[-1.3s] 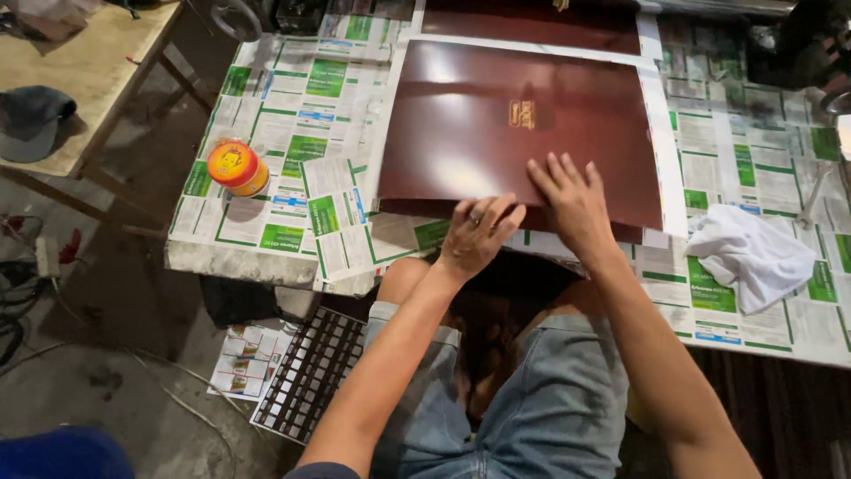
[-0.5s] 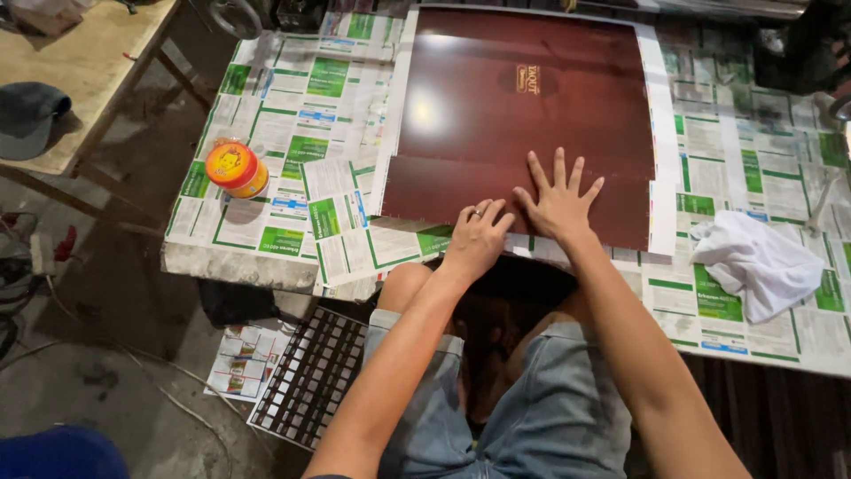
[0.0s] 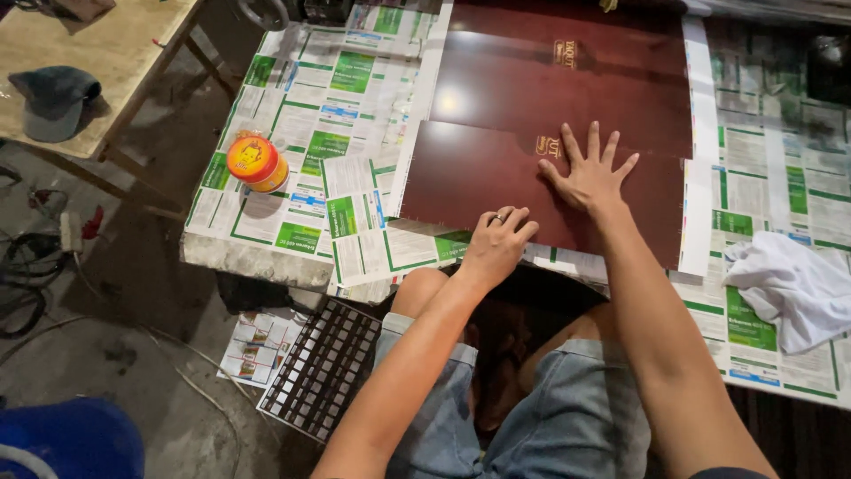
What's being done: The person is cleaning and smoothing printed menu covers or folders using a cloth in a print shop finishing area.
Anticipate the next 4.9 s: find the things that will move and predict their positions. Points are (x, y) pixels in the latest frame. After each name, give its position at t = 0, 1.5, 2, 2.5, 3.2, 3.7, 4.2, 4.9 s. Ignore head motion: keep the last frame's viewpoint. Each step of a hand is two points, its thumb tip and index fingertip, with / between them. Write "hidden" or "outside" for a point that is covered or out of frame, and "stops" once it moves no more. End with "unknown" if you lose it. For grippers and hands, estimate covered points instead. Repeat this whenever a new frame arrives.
maroon printed sheet with gold logo: (564, 75) (578, 16) hidden hidden hidden hidden hidden hidden
maroon printed sheet with gold logo: (543, 186) (563, 141) (556, 132) (570, 88) (566, 62) (585, 28) (585, 28) hidden
maroon printed sheet with gold logo: hidden (548, 231) (548, 231) (548, 231) (548, 231) (548, 231) (585, 131) (569, 90)
left hand: (522, 239)/(531, 226) (532, 262)/(544, 243) (522, 255)/(527, 244) (514, 237)/(523, 218) (516, 241)/(523, 211) (520, 239)/(526, 211) (530, 257)/(539, 235) (518, 240)/(529, 223)
right hand: (541, 166)/(567, 125) (577, 217)/(570, 190) (537, 240)/(551, 201) (543, 179)/(566, 139) (548, 138)/(572, 103) (534, 211)/(553, 165) (579, 206)/(571, 179) (545, 195)/(563, 155)

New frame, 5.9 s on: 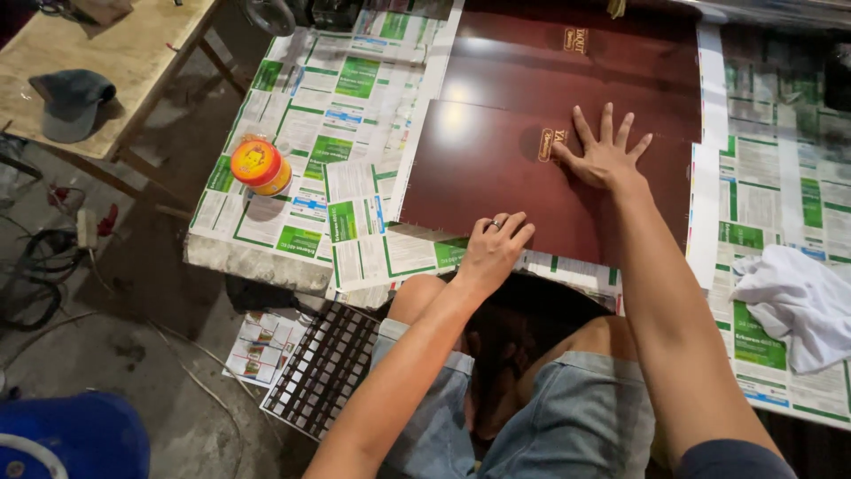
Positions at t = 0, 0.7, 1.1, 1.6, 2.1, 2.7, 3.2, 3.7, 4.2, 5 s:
maroon printed sheet with gold logo: (574, 64) (589, 26) (589, 26) hidden hidden hidden hidden hidden hidden hidden
maroon printed sheet with gold logo: (551, 176) (556, 148) (567, 131) (566, 122) (568, 84) (570, 66) (593, 35) (593, 35) hidden hidden
maroon printed sheet with gold logo: hidden hidden hidden (539, 220) (539, 220) (539, 220) (539, 220) (579, 147) (570, 131) (570, 90)
left hand: (515, 244)/(529, 225) (526, 240)/(534, 220) (524, 255)/(534, 241) (523, 256)/(535, 241) (522, 252)/(533, 241) (520, 248)/(533, 233) (514, 243)/(533, 223) (534, 258)/(548, 242) (526, 262)/(539, 245) (522, 251)/(533, 237)
right hand: (552, 147)/(578, 108) (551, 266)/(553, 213) (569, 232)/(566, 198) (545, 228)/(564, 188) (549, 183)/(575, 142) (546, 155)/(575, 115) (547, 209)/(572, 162) (593, 215)/(592, 200) (545, 238)/(558, 201) (546, 177)/(572, 134)

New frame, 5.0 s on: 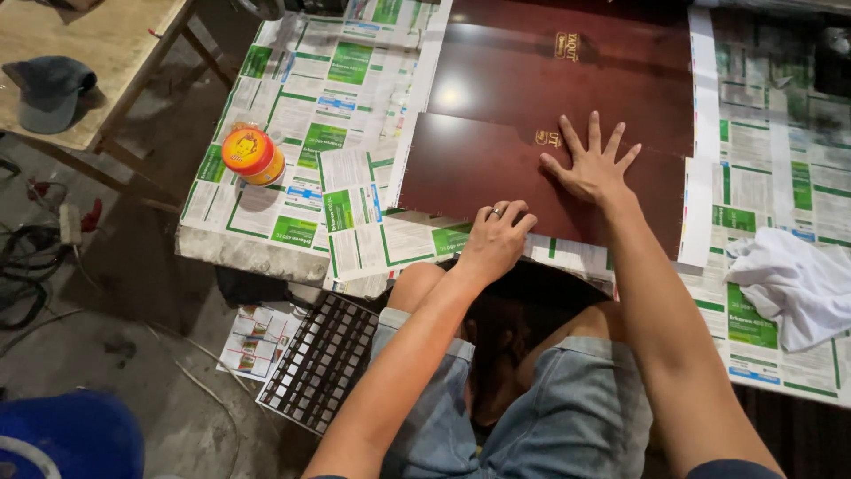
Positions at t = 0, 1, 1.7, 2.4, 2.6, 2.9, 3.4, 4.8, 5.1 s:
maroon printed sheet with gold logo: (564, 72) (569, 8) (569, 8) hidden hidden hidden hidden hidden hidden
maroon printed sheet with gold logo: (543, 178) (543, 178) (566, 132) (576, 102) (571, 82) (571, 74) (567, 48) hidden hidden
maroon printed sheet with gold logo: hidden hidden (546, 213) (546, 213) (546, 213) (546, 213) (546, 213) (558, 129) (561, 103)
right hand: (540, 161)/(565, 119) (543, 158)/(565, 119) (584, 199)/(576, 174) (547, 205)/(565, 169) (548, 184)/(569, 146) (545, 171)/(571, 132) (543, 138)/(573, 99) (534, 242)/(549, 201) (535, 211)/(555, 170)

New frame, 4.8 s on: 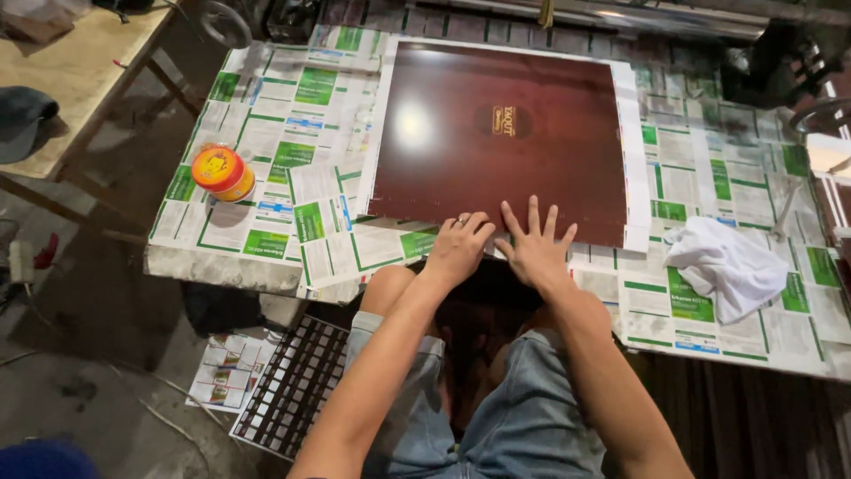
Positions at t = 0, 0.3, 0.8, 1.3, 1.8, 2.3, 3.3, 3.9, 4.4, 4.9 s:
maroon printed sheet with gold logo: (503, 130) (503, 109) (505, 81) (500, 67) (498, 45) (498, 45) hidden hidden hidden hidden
maroon printed sheet with gold logo: hidden (495, 192) (495, 192) (495, 192) (495, 192) (489, 146) (504, 93) (502, 74) (506, 56) (510, 43)
left hand: (483, 243)/(491, 229) (477, 239)/(485, 218) stops
right hand: (495, 239)/(505, 202) (494, 212)/(509, 176) (495, 175)/(515, 138) (491, 150)/(513, 116) (488, 216)/(504, 174) (505, 231)/(500, 201) (494, 191)/(515, 154) (490, 160)/(515, 126) (491, 152)/(521, 118) (499, 241)/(502, 196)

